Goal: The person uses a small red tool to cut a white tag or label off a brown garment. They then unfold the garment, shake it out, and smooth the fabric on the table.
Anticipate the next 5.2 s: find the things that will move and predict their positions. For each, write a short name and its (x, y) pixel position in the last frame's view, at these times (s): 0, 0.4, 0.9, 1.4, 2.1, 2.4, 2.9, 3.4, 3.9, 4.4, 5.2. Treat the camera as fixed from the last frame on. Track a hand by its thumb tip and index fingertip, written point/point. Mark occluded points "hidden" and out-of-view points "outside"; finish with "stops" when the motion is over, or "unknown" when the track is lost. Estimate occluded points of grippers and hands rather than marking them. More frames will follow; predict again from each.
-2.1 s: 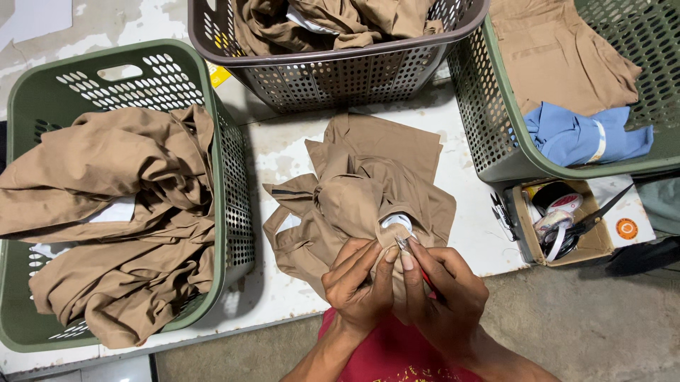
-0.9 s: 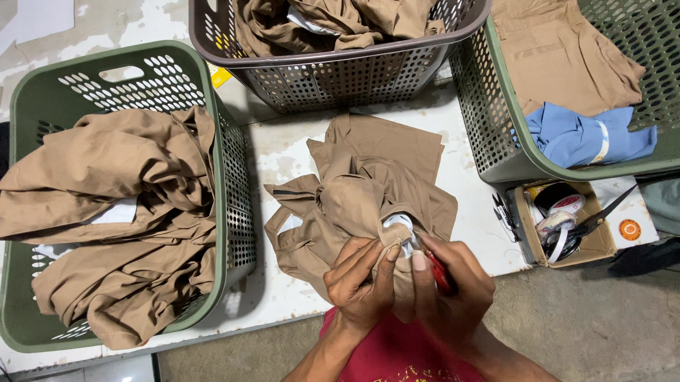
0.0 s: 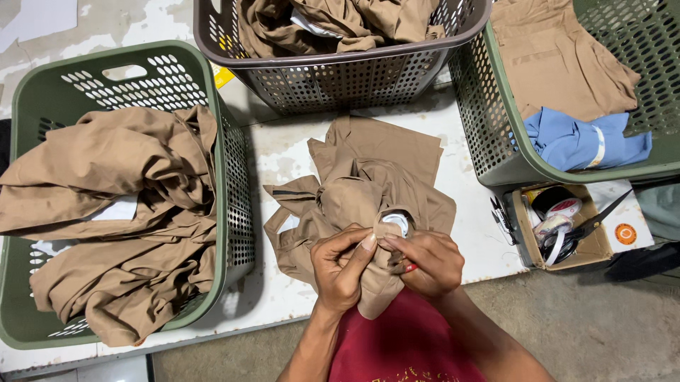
brown trousers: (369, 214) (368, 215) (366, 216) (367, 211) (365, 211) (363, 216) (362, 221) (355, 226) (356, 236) (359, 231) (373, 227)
red thread snips: (409, 267) (430, 243) (484, 293) (421, 227) (401, 270) (393, 252) (378, 218) (395, 231) (438, 207) (450, 185) (420, 277)
left hand: (372, 238)/(381, 236) (372, 237)/(379, 237) (356, 229)/(361, 226) (349, 235)/(356, 227) (306, 238)/(317, 226) (324, 232)/(297, 214) (370, 278)/(370, 245) (347, 273)/(338, 243) (369, 280)/(362, 275) (361, 282)/(356, 256) (342, 196)/(340, 188)
right hand: (397, 252)/(393, 239) (393, 229)/(396, 236) (470, 326)/(482, 312) (392, 224)/(390, 217) (386, 263)/(392, 264) (393, 281)/(407, 282) (351, 216)/(377, 235) (369, 222)/(368, 225) (410, 194)/(406, 200) (420, 168)/(419, 178) (385, 258)/(390, 265)

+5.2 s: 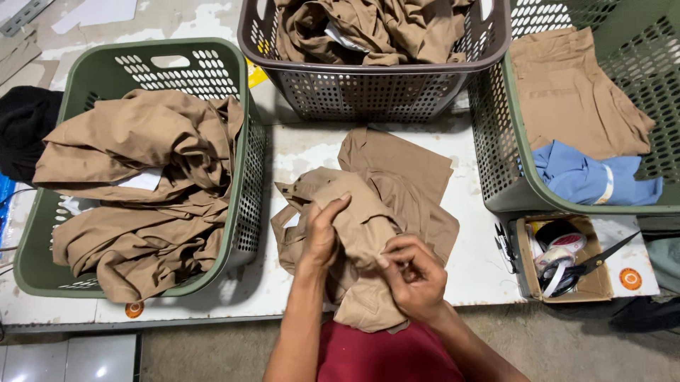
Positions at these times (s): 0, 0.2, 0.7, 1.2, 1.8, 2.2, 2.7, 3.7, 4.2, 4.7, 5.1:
brown trousers: (372, 226) (375, 224) (384, 223) (374, 223) (364, 217) (359, 217) (364, 221) (361, 216) (363, 214) stops
red thread snips: (409, 275) (416, 277) (442, 235) (418, 208) (391, 188) (395, 163) (388, 170) (401, 198) (395, 216) (396, 220) (405, 213)
left hand: (347, 194)/(347, 188) (345, 209)/(346, 195) (349, 214)/(348, 199) (355, 228)/(339, 198) (329, 244)/(328, 236) (323, 235)/(310, 240) (326, 229)/(323, 230) (303, 205)/(272, 175) (350, 206)/(353, 206) (343, 198)/(337, 204) (357, 209)/(351, 204)
right hand: (378, 253)/(382, 261) (382, 263)/(387, 267) (409, 228)/(420, 212) (406, 206)/(405, 196) (368, 189)/(368, 190) (372, 161)/(374, 161) (369, 169)/(370, 162) (375, 198)/(377, 192) (363, 219)/(370, 206) (368, 233)/(368, 214) (386, 223)/(376, 206)

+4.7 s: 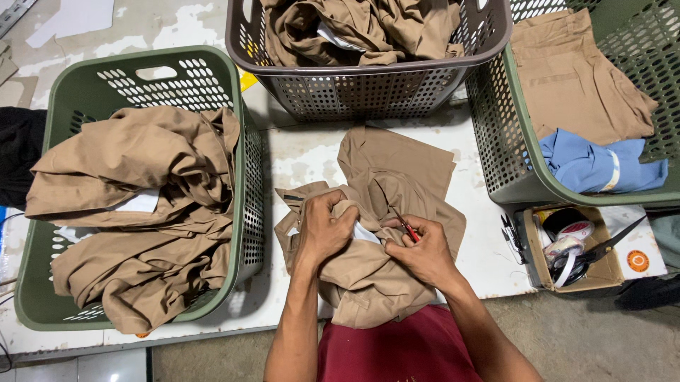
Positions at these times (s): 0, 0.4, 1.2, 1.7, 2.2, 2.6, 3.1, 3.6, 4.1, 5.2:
red thread snips: (407, 228) (416, 221) (415, 226) (423, 229) (419, 231) (418, 228) (417, 227) (420, 220) (428, 225) (422, 233)
left hand: (351, 209)/(346, 216) (367, 221)/(360, 216) (376, 226)/(369, 210) (382, 222)/(384, 198) (384, 232)/(387, 207) (381, 225)/(378, 203) (384, 234)/(385, 208) (381, 225)/(370, 199) (388, 220)/(372, 198) (387, 217)/(372, 195)
right hand: (379, 243)/(378, 223) (398, 233)/(386, 216) (398, 245)/(389, 228) (392, 233)/(392, 222) (398, 230)/(394, 236) (399, 227)/(401, 240) (398, 229)/(395, 222) (396, 227)/(393, 215) (401, 227)/(398, 220) (397, 231)/(397, 225)

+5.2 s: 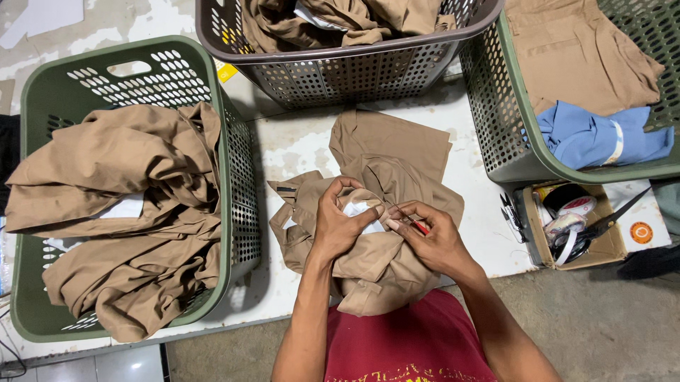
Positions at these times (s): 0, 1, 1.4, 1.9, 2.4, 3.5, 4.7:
red thread snips: (416, 224) (423, 215) (423, 214) (421, 211) (422, 209) (417, 209) (424, 212)
left hand: (379, 210)/(363, 187) (375, 212)/(363, 188) (374, 213)/(363, 190) (372, 214)/(363, 189) (375, 213)/(366, 187) (351, 229)/(352, 216) (338, 224)/(337, 217)
right hand: (391, 223)/(390, 217) (404, 215)/(402, 210) (403, 216)/(402, 211) (399, 216)/(398, 211) (397, 217)/(396, 211) (388, 211)/(386, 213) (397, 217)/(412, 223)

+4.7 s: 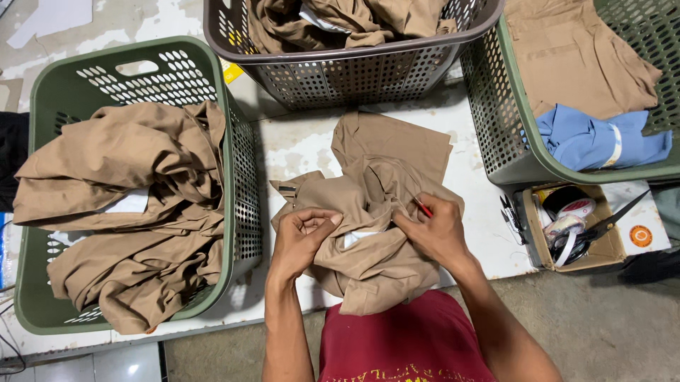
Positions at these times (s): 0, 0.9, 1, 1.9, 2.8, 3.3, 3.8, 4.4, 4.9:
red thread snips: (424, 208) (388, 200) (391, 200) (393, 207) (403, 216) (398, 222) (402, 205) (402, 212) (415, 204)
left hand: (338, 219)/(337, 213) (344, 245)/(351, 240) (344, 245)/(352, 243) (340, 243)/(352, 213) (334, 219)/(340, 232) (327, 239)/(315, 226) (325, 233)/(309, 216) (351, 217)/(354, 225) (377, 244)/(363, 224)
right hand: (397, 213)/(412, 219) (364, 203)/(381, 218) (368, 204)/(386, 217) (370, 209)/(383, 204) (368, 206)/(385, 186) (368, 225)/(379, 231) (387, 203)/(391, 217) (379, 221)/(391, 234) (382, 208)/(392, 227)

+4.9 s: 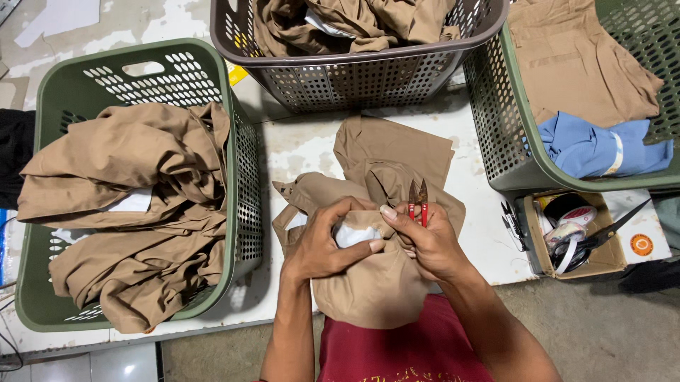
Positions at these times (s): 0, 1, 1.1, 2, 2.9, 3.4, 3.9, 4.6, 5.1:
brown trousers: (372, 223) (373, 238) (374, 239) (375, 230) (374, 220) (374, 216) (377, 213) stops
red thread snips: (419, 207) (468, 239) (470, 235) (450, 206) (440, 218) (431, 266) (431, 263) (417, 243) (415, 244)
left hand: (380, 246)/(366, 226) (376, 229)/(364, 252) (378, 233)/(360, 256) (360, 207)/(364, 233) (390, 237)/(387, 227) (389, 221)/(393, 215) (395, 229)/(396, 226) (394, 238)/(397, 228) (397, 233)/(397, 228)
right hand: (385, 211)/(395, 230) (411, 270)/(402, 268) (417, 268)/(406, 265) (424, 239)/(409, 233) (399, 234)/(402, 228) (421, 271)/(419, 235) (423, 260)/(414, 230) stops

